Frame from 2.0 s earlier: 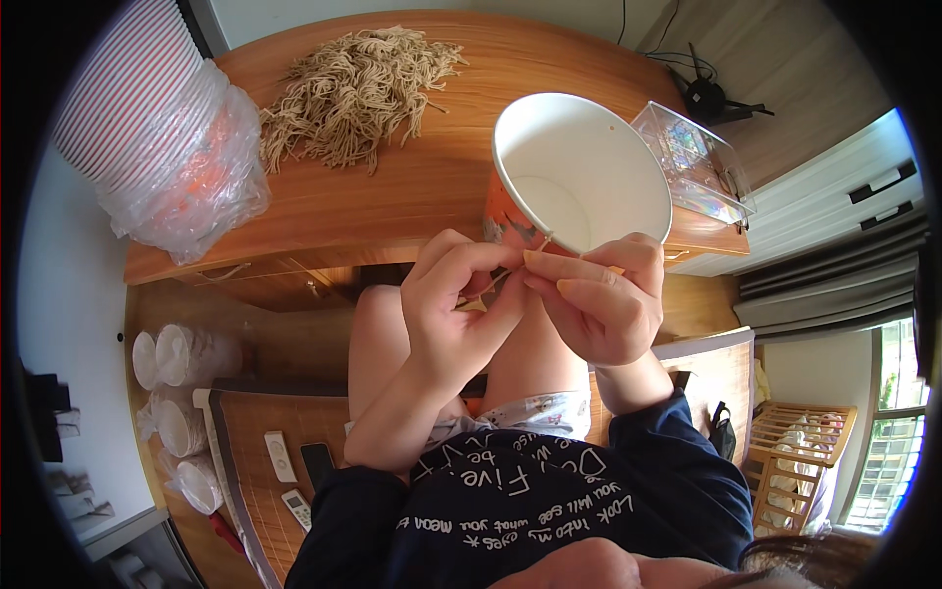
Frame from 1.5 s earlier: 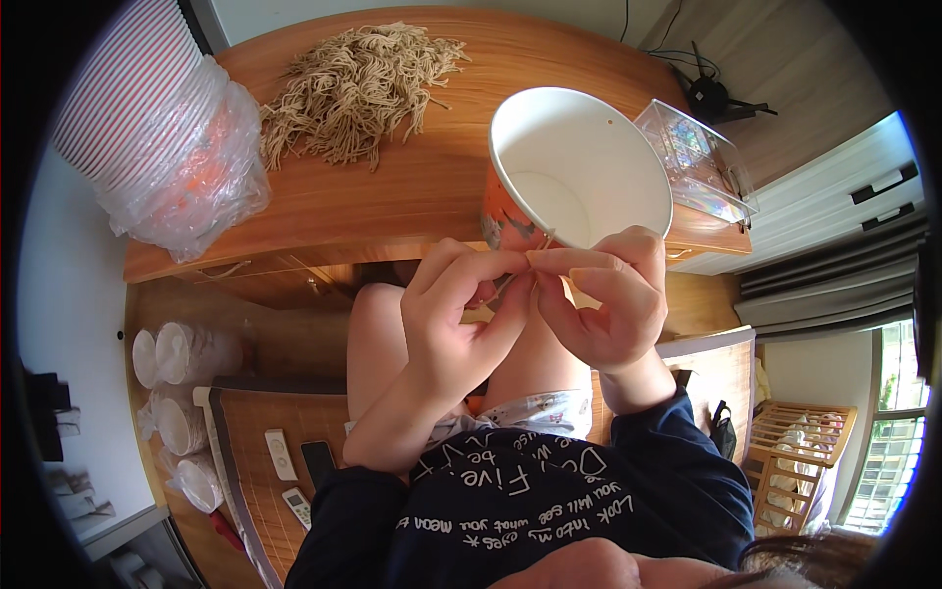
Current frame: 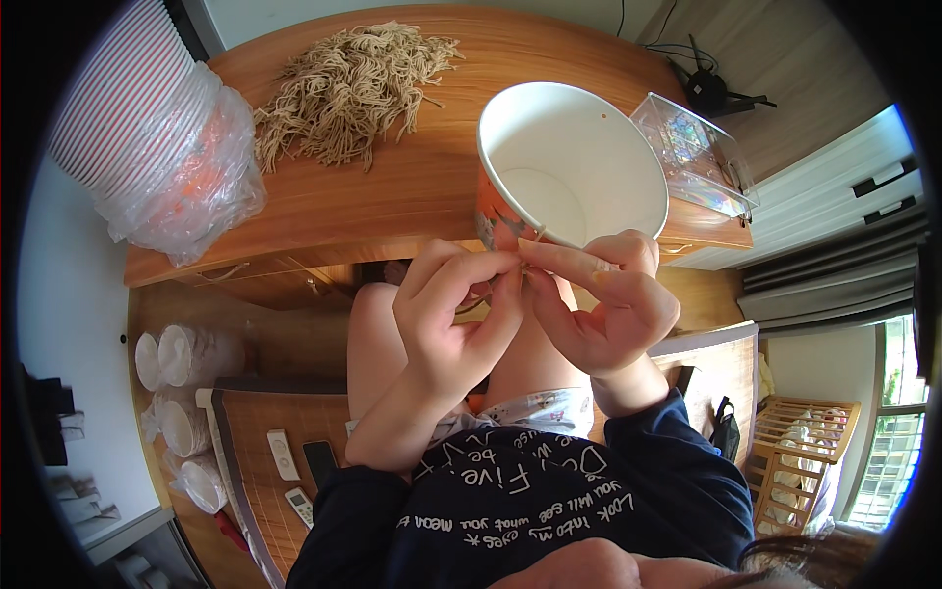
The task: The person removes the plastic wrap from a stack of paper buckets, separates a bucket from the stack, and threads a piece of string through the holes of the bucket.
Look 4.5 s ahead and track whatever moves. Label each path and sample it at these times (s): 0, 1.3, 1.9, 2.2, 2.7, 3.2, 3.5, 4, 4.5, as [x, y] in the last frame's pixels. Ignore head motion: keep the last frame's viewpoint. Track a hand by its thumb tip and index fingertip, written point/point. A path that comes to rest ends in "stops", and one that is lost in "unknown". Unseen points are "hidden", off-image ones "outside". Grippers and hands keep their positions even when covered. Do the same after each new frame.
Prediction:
piece of tan string: [525, 265] [537, 272] [544, 275] [547, 274] [553, 273] [557, 274] [557, 269] [563, 268] [567, 270]
left hand: [514, 275]/[510, 259] [522, 277]/[519, 263] [527, 278]/[528, 266] [530, 279]/[531, 265] [536, 282]/[535, 270] [536, 285]/[537, 269] [534, 282]/[536, 264] [539, 284]/[545, 266] [542, 281]/[543, 265]
right hand: [532, 273]/[538, 257] [552, 269]/[603, 264] [557, 274]/[612, 267] [555, 274]/[609, 271] [564, 270]/[618, 271] [562, 277]/[588, 272] [578, 266]/[597, 262] [568, 272]/[622, 281] [589, 263]/[623, 272]

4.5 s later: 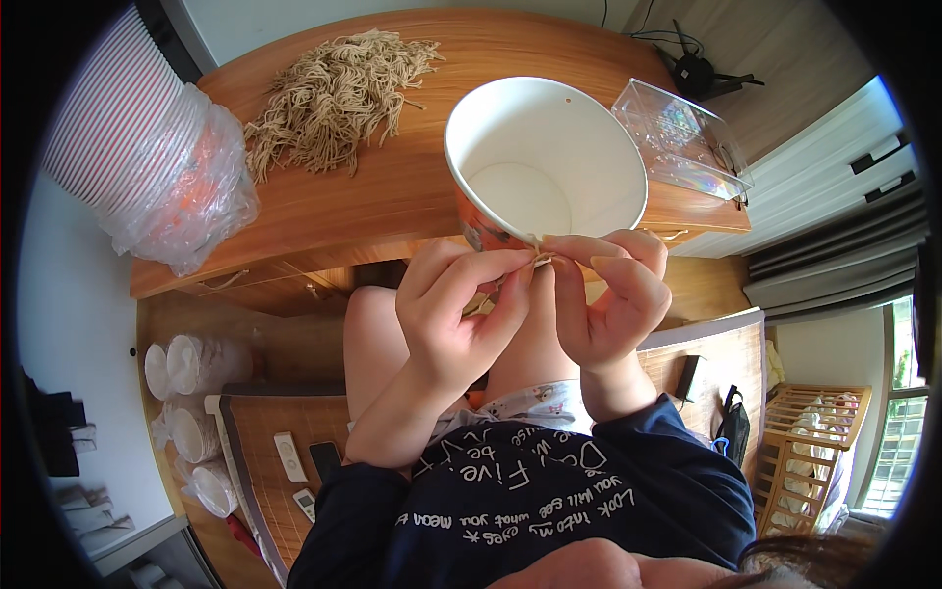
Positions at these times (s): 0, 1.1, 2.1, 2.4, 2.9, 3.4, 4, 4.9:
orange paper bucket with white interior: [543, 163] [552, 162] [556, 158] [562, 146] [602, 128] [575, 167] [584, 330] [455, 133]
piece of tan string: [542, 258] [559, 275] [538, 263] [545, 289] [549, 305] [548, 329] [508, 304] [440, 135]
left hand: [519, 271]/[516, 255] [542, 256]/[556, 246] [550, 282]/[548, 273] [548, 281]/[543, 269] [543, 259]/[533, 260] [528, 261]/[516, 237] [361, 359]/[394, 295] [451, 264]/[497, 263]
right hand: [566, 250]/[596, 255] [559, 296]/[608, 319] [532, 344]/[585, 331] [529, 332]/[570, 316] [553, 362]/[603, 352] [581, 417]/[586, 422] [631, 320]/[632, 292] [439, 222]/[460, 200]

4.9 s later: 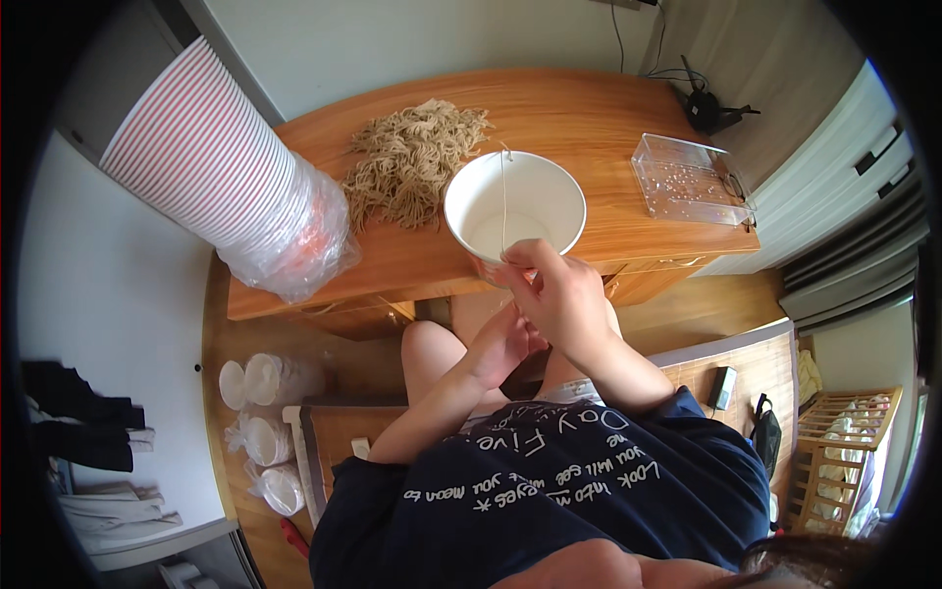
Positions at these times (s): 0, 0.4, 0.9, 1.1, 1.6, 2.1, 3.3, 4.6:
piece of tan string: [503, 214] [529, 231] [573, 247] [581, 248] [578, 225] [581, 225] [577, 224] [548, 180]
left hand: [514, 298]/[546, 296] [495, 289]/[528, 277] [480, 280]/[501, 277] [472, 287]/[490, 297] [520, 319]/[540, 330] [530, 324]/[534, 322] [510, 286]/[506, 285] [517, 282]/[515, 280]
right hand: [506, 272]/[519, 257] [542, 273]/[551, 245] [581, 291]/[582, 267] [584, 290]/[589, 268] [536, 319]/[544, 286] [536, 311]/[546, 289] [548, 299]/[549, 271] [528, 263]/[502, 246]

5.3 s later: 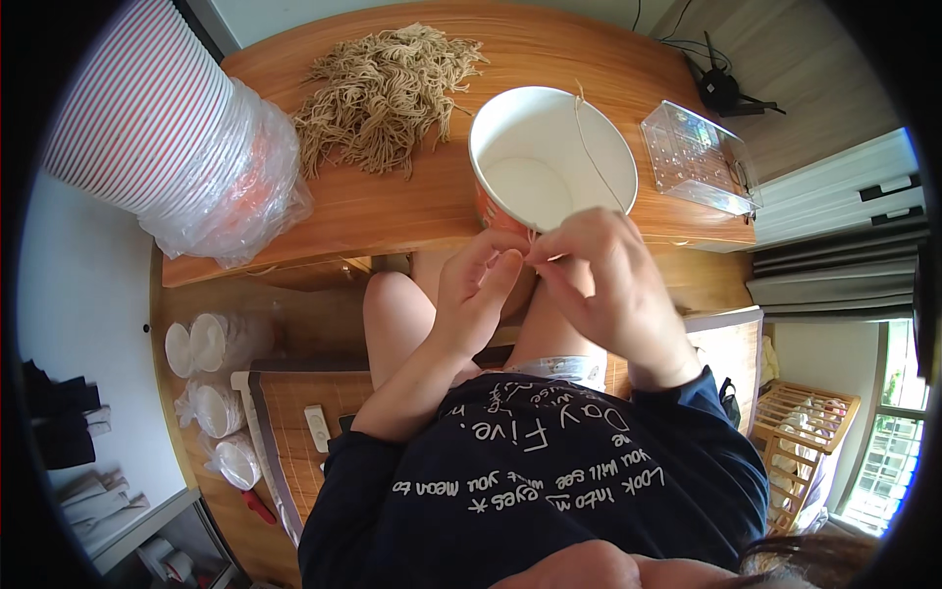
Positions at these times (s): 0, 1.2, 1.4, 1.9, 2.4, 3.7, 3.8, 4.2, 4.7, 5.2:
orange paper bucket with white interior: [551, 162] [557, 170] [557, 170] [552, 169] [548, 173] [548, 181] stops
piece of tan string: [605, 181] [590, 200] [588, 203] [587, 201] [588, 201] [560, 203] [559, 203] [552, 200] stops
left hand: [518, 257]/[526, 250] [522, 255]/[519, 247] [522, 258]/[516, 247] [523, 271]/[515, 253] [528, 279]/[526, 258] [506, 278]/[505, 263] stops
right hand: [546, 269]/[551, 245] [549, 285]/[572, 269] [551, 278]/[575, 262] [543, 266]/[571, 247] [543, 273]/[567, 258] [528, 270]/[545, 254] [535, 266]/[549, 254] [529, 278]/[558, 266] [533, 262]/[554, 255] [536, 259]/[566, 259]

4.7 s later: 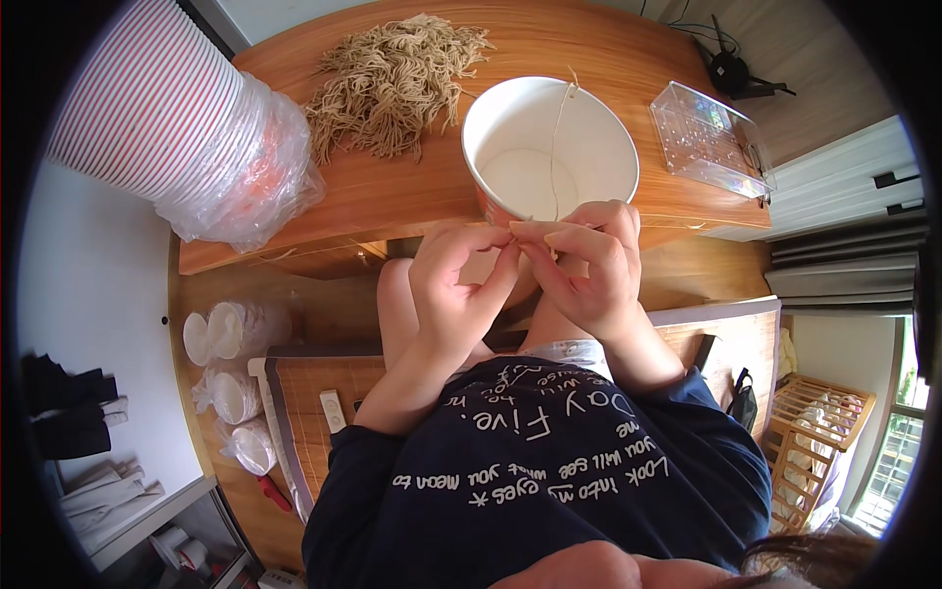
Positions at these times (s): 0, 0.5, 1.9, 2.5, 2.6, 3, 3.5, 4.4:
left hand: [513, 250]/[506, 238] [509, 253]/[507, 236] [507, 248]/[504, 243] [529, 245]/[529, 227] [533, 245]/[532, 229] [526, 248]/[531, 233] [527, 251]/[529, 237] [514, 241]/[520, 230]
right hand: [538, 238]/[556, 227] [541, 234]/[567, 230] [533, 238]/[541, 220] [548, 260]/[543, 250] [549, 266]/[546, 254] [545, 274]/[564, 258] [540, 260]/[569, 239] [554, 251]/[582, 238]

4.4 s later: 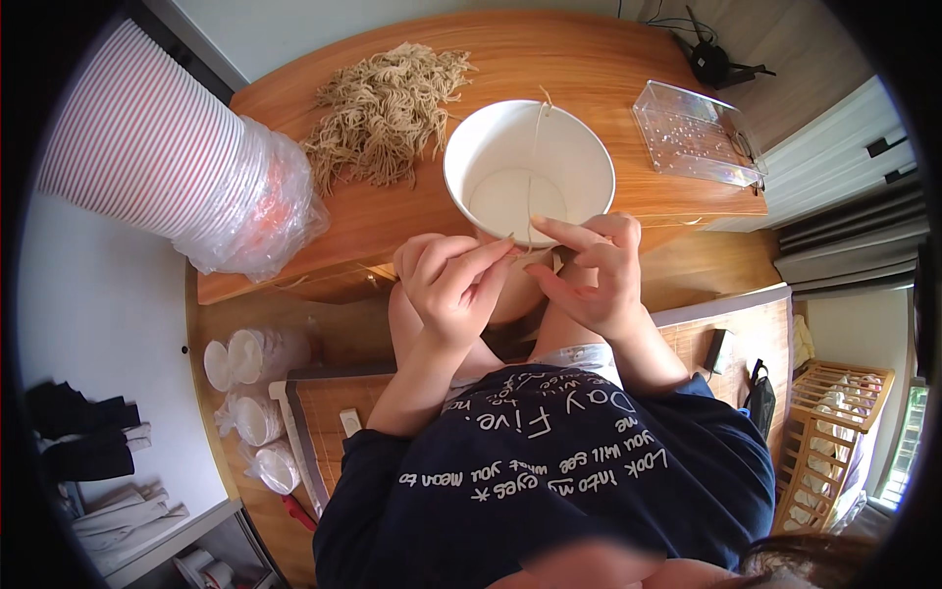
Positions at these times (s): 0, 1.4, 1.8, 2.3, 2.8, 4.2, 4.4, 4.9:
orange paper bucket with white interior: [527, 177] [540, 180] [539, 177] [533, 175] [523, 173] [622, 37] [632, 47] [654, 57]
piece of tan string: [530, 196] [547, 201] [569, 211] [598, 194] [590, 168] hidden hidden hidden
left hand: [504, 256]/[506, 245] [499, 274]/[504, 274] [483, 255]/[485, 258] [497, 248]/[500, 252] [495, 243]/[502, 242] [446, 344]/[442, 332] [446, 344]/[441, 331] [462, 371]/[456, 364]
right hand: [541, 262]/[562, 248] [531, 290]/[568, 293] [562, 276]/[609, 282] [590, 220]/[604, 200] [585, 123]/[560, 136] [660, 34]/[658, 47] [660, 44]/[657, 57] [586, 154]/[591, 138]

